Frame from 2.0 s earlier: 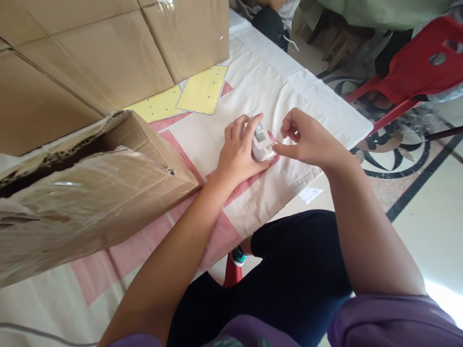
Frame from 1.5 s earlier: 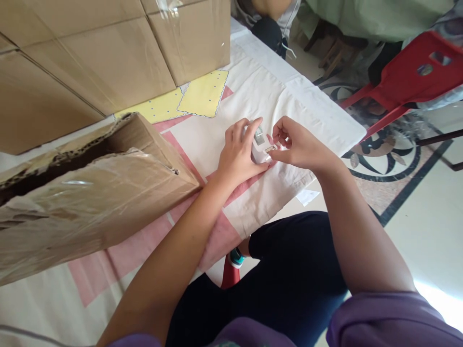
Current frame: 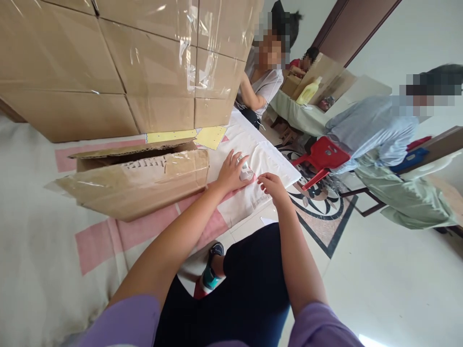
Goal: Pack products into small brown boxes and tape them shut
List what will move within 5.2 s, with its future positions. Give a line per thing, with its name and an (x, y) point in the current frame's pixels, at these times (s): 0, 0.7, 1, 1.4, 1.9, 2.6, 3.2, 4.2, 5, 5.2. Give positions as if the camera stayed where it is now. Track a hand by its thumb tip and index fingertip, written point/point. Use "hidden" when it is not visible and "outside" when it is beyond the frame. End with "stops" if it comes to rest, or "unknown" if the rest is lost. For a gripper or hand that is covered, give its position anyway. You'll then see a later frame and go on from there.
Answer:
left hand: (250, 179)/(248, 156) (253, 173)/(250, 158) (250, 172)/(249, 156) (250, 169)/(249, 155) (248, 171)/(250, 155) (249, 171)/(252, 153) (251, 171)/(252, 157) (240, 158)/(245, 158) stops
right hand: (259, 179)/(259, 181) (259, 168)/(258, 168) (251, 171)/(252, 171) (251, 167)/(249, 169) (254, 165)/(254, 165) (252, 164)/(252, 164) (255, 167)/(254, 167) (254, 179)/(249, 181) (246, 180)/(248, 187) (248, 180)/(252, 185)

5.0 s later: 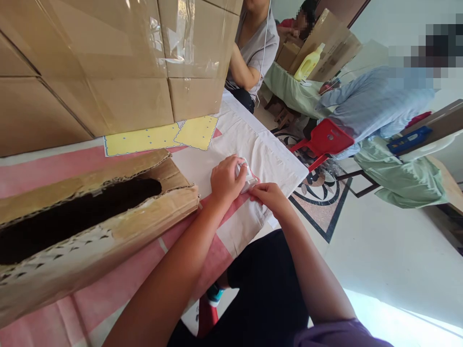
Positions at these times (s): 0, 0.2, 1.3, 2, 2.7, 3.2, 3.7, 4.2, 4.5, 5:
right hand: (249, 190)/(252, 199) (252, 192)/(257, 198) (258, 188)/(264, 196) (259, 181)/(265, 190) (259, 189)/(264, 197) (258, 191)/(264, 200) (258, 194)/(263, 201) (262, 192)/(267, 200) (262, 195)/(266, 201) (265, 190)/(267, 197)

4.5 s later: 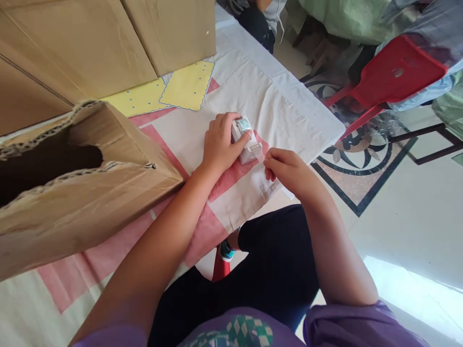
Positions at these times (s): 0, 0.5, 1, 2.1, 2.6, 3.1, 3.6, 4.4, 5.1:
left hand: (247, 132)/(242, 118) (246, 130)/(237, 117) (247, 138)/(234, 110) (254, 151)/(246, 122) (255, 149)/(249, 123) (254, 160)/(241, 119) (251, 161)/(239, 116) (252, 162)/(241, 119) (252, 161)/(241, 120)
right hand: (266, 162)/(271, 170) (269, 156)/(271, 165) (251, 155)/(256, 168) (264, 147)/(268, 156) (259, 146)/(260, 149) (255, 151)/(253, 144) (256, 149)/(256, 150) (251, 150)/(257, 150) (249, 149)/(254, 149)

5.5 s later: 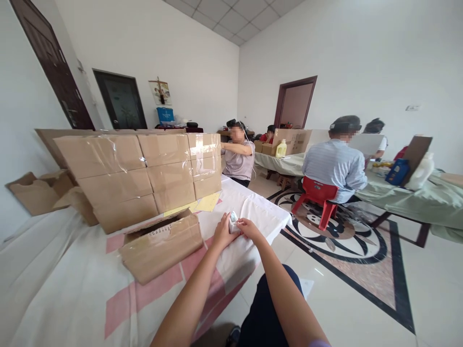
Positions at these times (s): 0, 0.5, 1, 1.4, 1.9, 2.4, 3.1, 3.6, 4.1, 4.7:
small white tape dispenser: (234, 223) (233, 222) (231, 221) (231, 219) (229, 217) (229, 207) stops
strip of clear tape: hidden hidden hidden hidden hidden (238, 228) (236, 223) (230, 222) stops
left hand: (239, 232)/(230, 213) (240, 232)/(230, 213) (239, 230)/(230, 212) (237, 237)/(230, 213) (237, 234)/(231, 213) (230, 221)/(228, 226) (236, 219)/(235, 223) (230, 214)/(229, 219) (230, 214)/(229, 219) (231, 214)/(228, 223)
right hand: (236, 225)/(236, 224) (239, 223)/(236, 224) (237, 219)/(239, 222) (239, 231)/(241, 236) (240, 233)/(240, 235) (242, 230)/(244, 236) (240, 226)/(238, 226) (233, 227)/(228, 223) stops

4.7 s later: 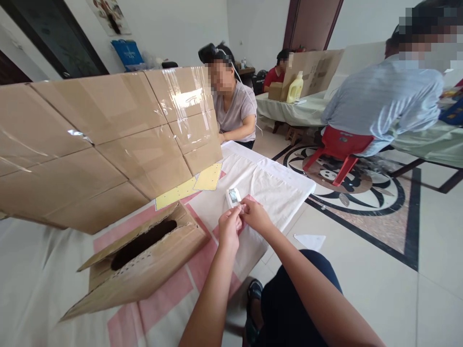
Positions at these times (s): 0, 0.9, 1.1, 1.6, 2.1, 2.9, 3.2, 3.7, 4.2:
small brown cardboard box: (143, 258) (143, 258) (143, 258) (143, 258) (143, 258) (156, 252) (149, 251) (160, 239) (160, 240)
strip of clear tape: (241, 209) (237, 213) (237, 214) (241, 223) (210, 266) (154, 237) (152, 232) (154, 222) (156, 224)
right hand: (244, 213)/(238, 207) (243, 213)/(236, 205) (242, 212)/(237, 205) (246, 212)/(245, 199) (220, 248)/(220, 246) (166, 251)/(176, 247) (128, 232)/(156, 226) (141, 214)/(160, 221) (145, 215)/(162, 222)

